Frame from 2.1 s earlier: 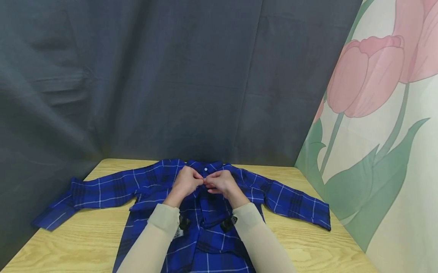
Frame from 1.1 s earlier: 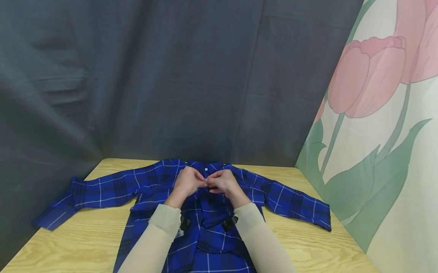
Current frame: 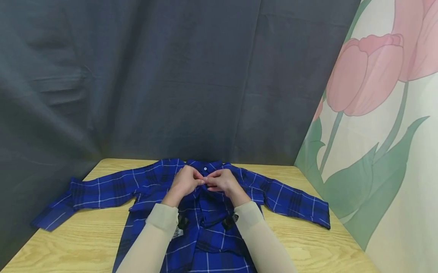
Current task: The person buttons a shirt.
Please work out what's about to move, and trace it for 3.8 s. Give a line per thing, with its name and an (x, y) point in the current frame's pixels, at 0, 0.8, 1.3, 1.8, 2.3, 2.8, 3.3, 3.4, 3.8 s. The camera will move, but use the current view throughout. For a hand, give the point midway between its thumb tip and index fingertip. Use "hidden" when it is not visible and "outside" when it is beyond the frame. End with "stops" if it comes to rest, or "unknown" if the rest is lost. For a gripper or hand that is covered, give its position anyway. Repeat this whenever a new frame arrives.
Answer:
left hand: (209, 182) (208, 178) (206, 179) (206, 177) (207, 178) (205, 179) (200, 184) (197, 185) (163, 196)
right hand: (210, 179) (211, 177) (211, 178) (210, 177) (210, 176) (211, 177) (208, 183) (208, 185) (237, 191)

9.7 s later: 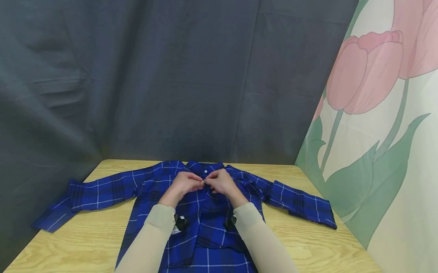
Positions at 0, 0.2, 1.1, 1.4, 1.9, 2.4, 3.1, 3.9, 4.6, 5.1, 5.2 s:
left hand: (208, 182) (208, 182) (210, 183) (210, 181) (209, 177) (210, 179) (210, 179) (207, 179) (207, 182) (207, 204) (207, 205)

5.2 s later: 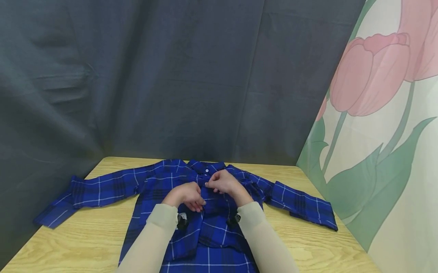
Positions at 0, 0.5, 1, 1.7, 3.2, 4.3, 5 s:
left hand: (209, 204) (213, 197) (212, 207) (208, 194) (209, 192) (209, 188) (212, 187)
right hand: (213, 188) (218, 203) (222, 200) (220, 196) (212, 193) stops

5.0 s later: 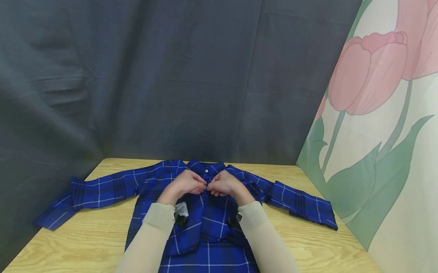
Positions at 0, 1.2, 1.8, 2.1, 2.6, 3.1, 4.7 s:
left hand: (211, 187) (209, 189) (209, 188) (208, 189) (208, 188) (208, 184) (196, 207)
right hand: (213, 190) (213, 189) (212, 189) (211, 190) (211, 188) (212, 186) (230, 199)

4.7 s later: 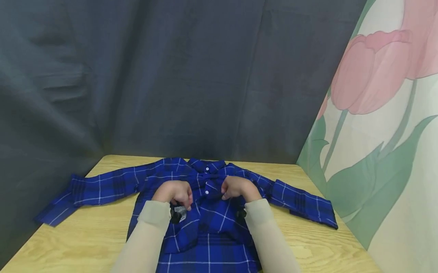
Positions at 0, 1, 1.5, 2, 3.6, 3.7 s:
left hand: (196, 205) (143, 205) (153, 207) (170, 210) unknown
right hand: (230, 198) (265, 203) (256, 211) (248, 208) unknown

